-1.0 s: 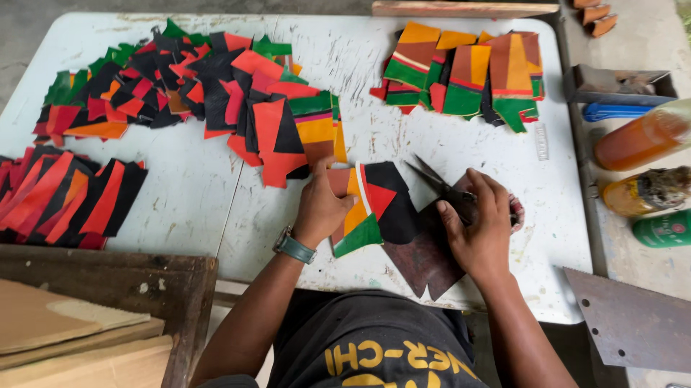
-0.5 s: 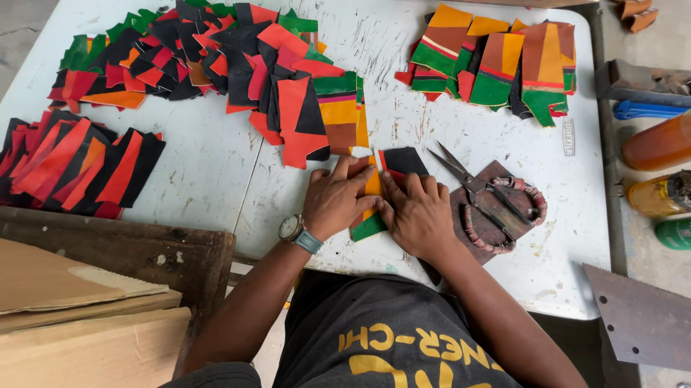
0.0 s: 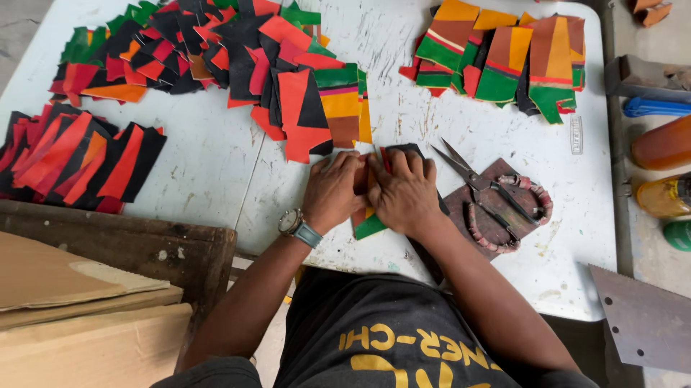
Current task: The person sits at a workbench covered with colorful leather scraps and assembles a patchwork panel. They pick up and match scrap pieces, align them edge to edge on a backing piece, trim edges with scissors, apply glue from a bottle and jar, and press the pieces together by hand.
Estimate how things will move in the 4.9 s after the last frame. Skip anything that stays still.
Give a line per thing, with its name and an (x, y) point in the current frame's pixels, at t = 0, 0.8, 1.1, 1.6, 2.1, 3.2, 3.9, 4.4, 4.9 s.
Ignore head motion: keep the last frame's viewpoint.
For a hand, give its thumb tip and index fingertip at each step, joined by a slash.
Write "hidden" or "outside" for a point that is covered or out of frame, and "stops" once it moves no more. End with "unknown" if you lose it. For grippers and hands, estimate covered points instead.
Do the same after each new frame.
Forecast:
left hand: (369, 198)/(359, 163) (367, 198)/(359, 163) (365, 198)/(359, 167) (381, 201)/(368, 154) (382, 204)/(372, 166) (380, 202)/(378, 175) stops
right hand: (375, 189)/(374, 161) (371, 193)/(374, 161) (365, 186)/(369, 156) (399, 178)/(403, 141) (393, 217)/(395, 186) (393, 200)/(391, 169) (387, 190)/(384, 162) (394, 196)/(389, 169) (393, 199)/(388, 166)

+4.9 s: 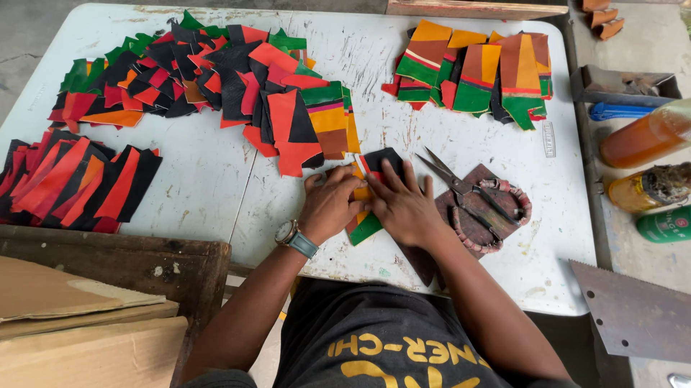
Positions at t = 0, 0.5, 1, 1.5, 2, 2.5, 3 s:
multicolored leather patchwork panel: (381, 195) (380, 193) (380, 197) (379, 196) (374, 195) (423, 196) (432, 199)
left hand: (368, 207)/(361, 184) (368, 206)/(362, 184) (369, 209)/(362, 186) (365, 204)/(352, 183) (362, 179)/(348, 167) (421, 176)/(430, 150) (432, 167)/(431, 146)
right hand: (377, 204)/(372, 174) (389, 214)/(385, 187) (387, 200)/(388, 174) (384, 199)/(381, 167) (405, 241)/(408, 197) (439, 185)/(450, 126) (446, 176)/(464, 158)

